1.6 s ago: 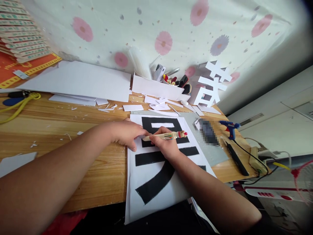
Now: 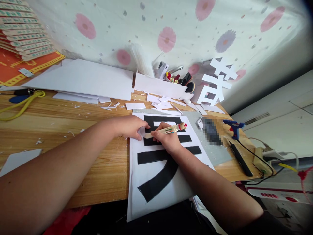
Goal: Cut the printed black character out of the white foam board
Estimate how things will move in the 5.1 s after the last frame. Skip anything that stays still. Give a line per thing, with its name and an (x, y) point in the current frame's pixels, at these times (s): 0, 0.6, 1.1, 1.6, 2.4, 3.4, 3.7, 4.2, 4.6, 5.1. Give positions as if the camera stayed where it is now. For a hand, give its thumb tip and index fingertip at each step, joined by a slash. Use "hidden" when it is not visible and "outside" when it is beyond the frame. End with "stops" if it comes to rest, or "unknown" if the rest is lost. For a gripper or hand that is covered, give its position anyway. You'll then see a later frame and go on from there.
cream multicolor pen with reindeer topper: (166, 131) (173, 129) (182, 130) (185, 131) (184, 128) (175, 125) (181, 125) (181, 122) (164, 120) (161, 117)
left hand: (139, 138)/(147, 130) (139, 137)/(151, 132) (139, 136)/(151, 137) (139, 136)/(151, 137) (139, 137)/(147, 125) (138, 137)/(147, 126) (139, 137)/(147, 126) (138, 138)/(140, 122) stops
right hand: (151, 132)/(157, 135) (158, 132)/(164, 133) (169, 131)/(174, 133) (172, 130)/(177, 133) (171, 128)/(176, 131) (162, 127)/(168, 129) (168, 127)/(174, 129) (167, 123)/(173, 125) (151, 125)/(157, 124) (150, 121)/(155, 121)

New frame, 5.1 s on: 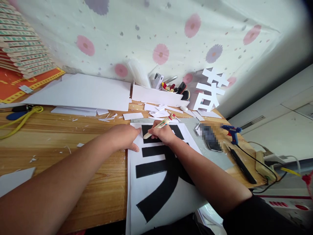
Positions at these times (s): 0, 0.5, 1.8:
cream multicolor pen with reindeer topper: (159, 126) (157, 121) (183, 137)
right hand: (148, 131)/(154, 131) (147, 125)/(152, 124) (171, 132)/(168, 127)

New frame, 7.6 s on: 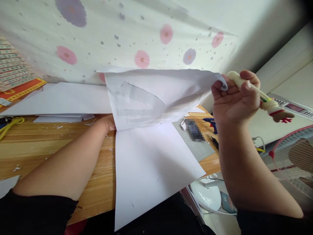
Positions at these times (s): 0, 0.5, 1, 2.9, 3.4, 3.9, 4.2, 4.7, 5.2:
cream multicolor pen with reindeer topper: (259, 96) (290, 146) (271, 214) (155, 116) (168, 115) (156, 115) (156, 116) (166, 115) (158, 116)
paper with printed black character: (154, 98) (169, 120) (158, 162) (154, 157) stops
right hand: (241, 87)/(245, 76) (264, 135)/(267, 121) (244, 209)/(228, 193) (146, 117)/(149, 118) (159, 116)/(163, 117) (149, 115)/(153, 116) (148, 117)/(153, 118) (159, 116)/(163, 117) (150, 117)/(154, 117)

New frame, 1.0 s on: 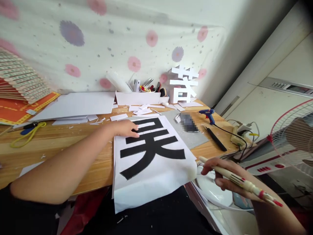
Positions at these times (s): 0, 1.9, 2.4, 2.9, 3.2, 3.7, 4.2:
cream multicolor pen with reindeer topper: (237, 180) (149, 113) (161, 111) (150, 111) (150, 112) (160, 111) (152, 112)
left hand: (139, 136)/(139, 132) (137, 138)/(132, 130) stops
right hand: (216, 179)/(205, 169) (141, 114)/(144, 115) (153, 112)/(157, 113) (143, 113)/(147, 113) (143, 114)/(147, 114) (153, 113)/(157, 113) (144, 114)/(148, 114)

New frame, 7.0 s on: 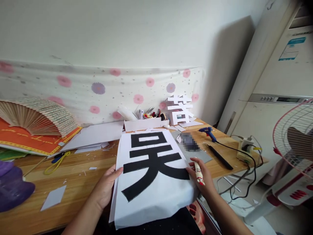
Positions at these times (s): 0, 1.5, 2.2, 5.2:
cream multicolor pen with reindeer topper: (198, 172) (151, 115) (137, 127) (155, 129)
paper with printed black character: (152, 166) (112, 120) (103, 131) (103, 131)
white foam board: (149, 173) (136, 168) (137, 168) (156, 171)
left hand: (128, 169)/(128, 163) (115, 155)/(120, 161) (117, 159)/(122, 163) (129, 154)/(130, 153)
right hand: (186, 167)/(190, 161) (140, 115)/(144, 116) (136, 127)/(137, 121) (153, 117)/(155, 115)

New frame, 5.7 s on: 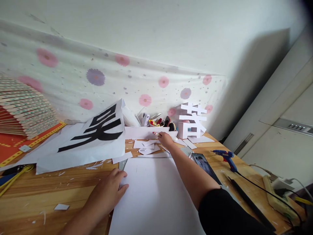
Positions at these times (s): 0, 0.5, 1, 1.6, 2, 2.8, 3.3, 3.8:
cream multicolor pen with reindeer topper: (159, 134) (182, 136) (173, 114) (155, 122) hidden hidden hidden hidden
white foam board: (156, 199) (155, 198) (156, 191) (153, 189) (153, 192) (158, 215) (163, 211) (165, 203)
left hand: (124, 184)/(126, 179) (124, 182)/(126, 179) (123, 183)/(126, 179) (124, 185)/(128, 180) (124, 183)/(127, 179) (128, 180)/(125, 177) (127, 178)/(125, 178) unknown
right hand: (155, 137)/(156, 135) (191, 123)/(176, 139) (171, 106)/(167, 108) (155, 119)/(155, 119) (156, 126)/(156, 120) outside outside/(206, 228) outside/(206, 217)

